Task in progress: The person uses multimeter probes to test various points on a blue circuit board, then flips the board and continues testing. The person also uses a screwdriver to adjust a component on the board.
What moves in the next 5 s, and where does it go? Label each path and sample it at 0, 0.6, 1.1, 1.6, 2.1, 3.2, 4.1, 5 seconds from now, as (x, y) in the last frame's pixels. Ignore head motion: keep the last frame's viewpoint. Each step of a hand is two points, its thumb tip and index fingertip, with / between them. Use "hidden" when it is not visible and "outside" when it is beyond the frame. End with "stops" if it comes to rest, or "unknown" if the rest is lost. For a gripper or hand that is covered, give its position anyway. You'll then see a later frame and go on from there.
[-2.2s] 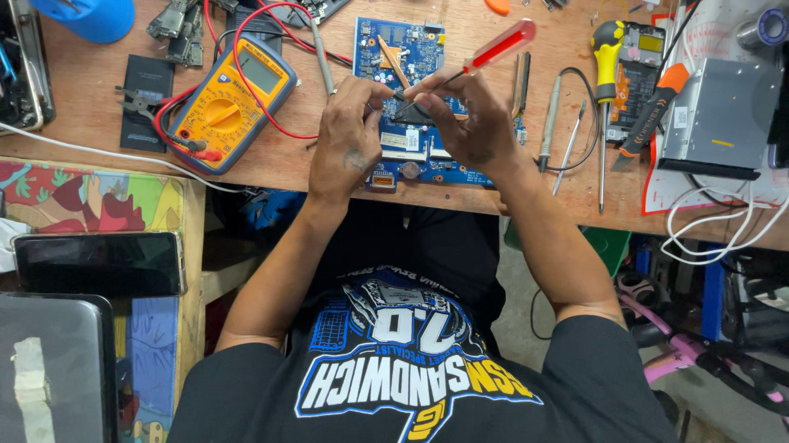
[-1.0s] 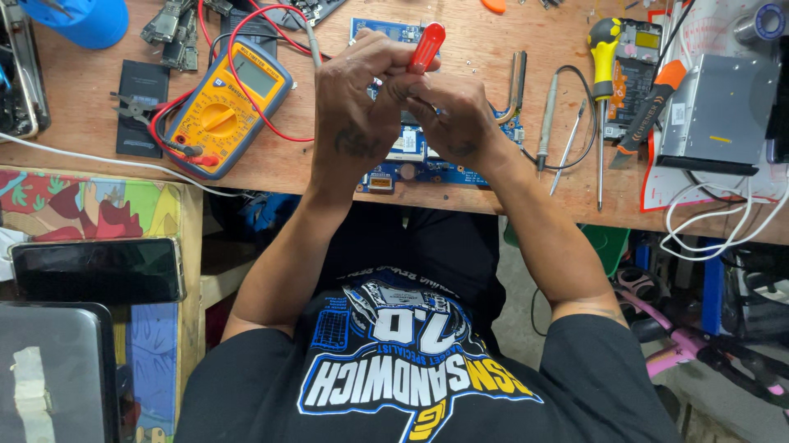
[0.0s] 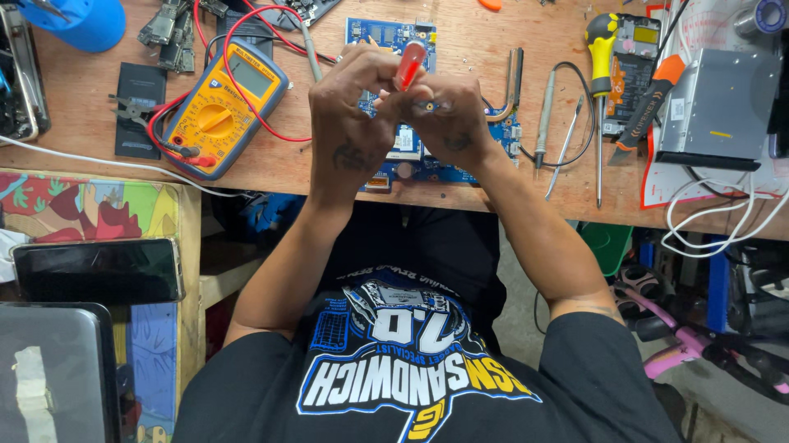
red-handled screwdriver: (406, 76) (404, 71) (404, 62) (422, 42) (466, 22) (526, 15) (463, 49) (421, 29)
left hand: (433, 91)/(413, 73) (415, 87)/(390, 84) (412, 84)/(392, 80) (381, 104)/(379, 86) (408, 101)/(402, 95) (505, 241)/(522, 212) (367, 87)/(377, 68) (375, 76)/(387, 58)
right hand: (388, 110)/(387, 104) (382, 105)/(398, 96) (384, 113)/(385, 98) (395, 93)/(391, 80) (427, 73)/(427, 54) (503, 26)/(513, 10) (409, 75)/(411, 67) (392, 72)/(396, 63)

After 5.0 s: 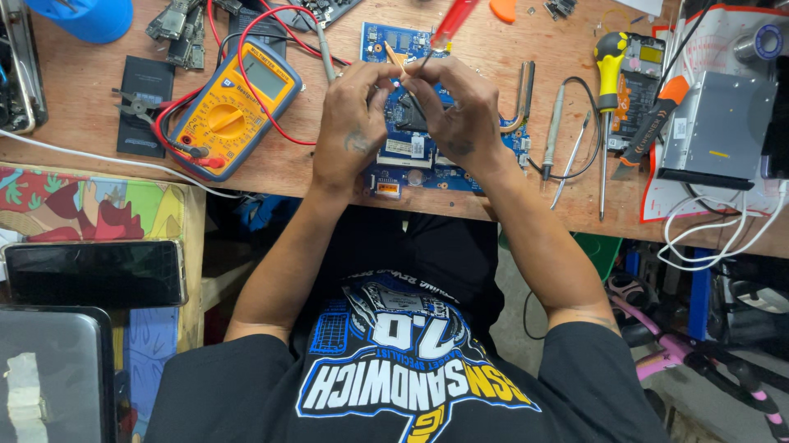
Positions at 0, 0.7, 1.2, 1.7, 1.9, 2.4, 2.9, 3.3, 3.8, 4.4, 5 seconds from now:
red-handled screwdriver: (439, 39) (427, 35) (422, 32) (429, 38) (431, 39) (427, 40) (421, 45) (419, 38) (432, 27) (460, 25) (530, 24)
left hand: (389, 83)/(402, 66) (440, 52)/(447, 39) (434, 34)/(440, 27) (440, 45)/(440, 31) (443, 49)/(435, 29) (432, 59)/(430, 54) (445, 65)/(415, 61) (429, 56)/(414, 53) (419, 53)/(421, 47) (402, 91)/(406, 77) (457, 80)/(447, 78)
right hand: (407, 80)/(412, 72) (410, 73)/(416, 71) (409, 83)/(411, 71) (419, 73)/(409, 64) (415, 73)/(412, 69) (409, 83)/(404, 75) (408, 82)/(404, 74) (407, 90)/(409, 77) (412, 80)/(413, 66) (424, 70)/(424, 42) (516, 25)/(519, 17)

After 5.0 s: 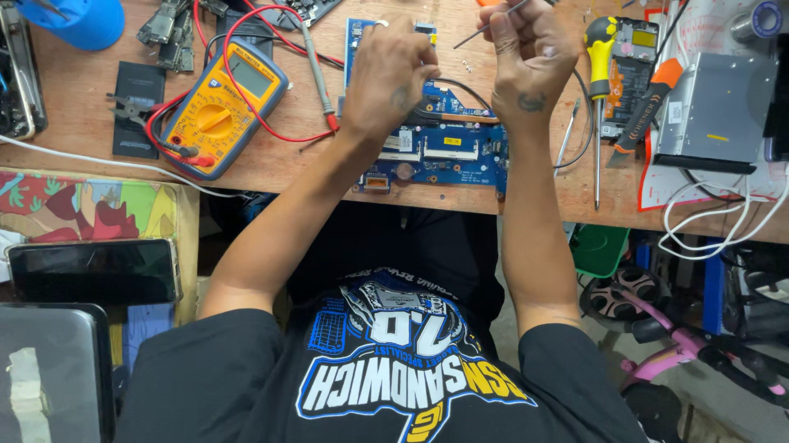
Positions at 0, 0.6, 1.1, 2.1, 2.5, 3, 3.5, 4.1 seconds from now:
red-handled screwdriver: (508, 11) (512, 9) (508, 33) (408, 102) (410, 101) (412, 61) (436, 7) outside
left hand: (440, 72)/(430, 70) (460, 63)/(464, 57) (403, 82)/(400, 73) (398, 124)/(387, 91) (405, 119)/(389, 94) (396, 118)/(388, 90) (383, 85)/(383, 71) (369, 37)/(375, 27)
right hand: (493, 13)/(496, 5) (500, 9)/(499, 8) (516, 9)/(501, 11) (434, 135)/(443, 109) (436, 131)/(446, 107) (439, 93)/(451, 88) outside/(431, 7) (405, 7)/(405, 10)

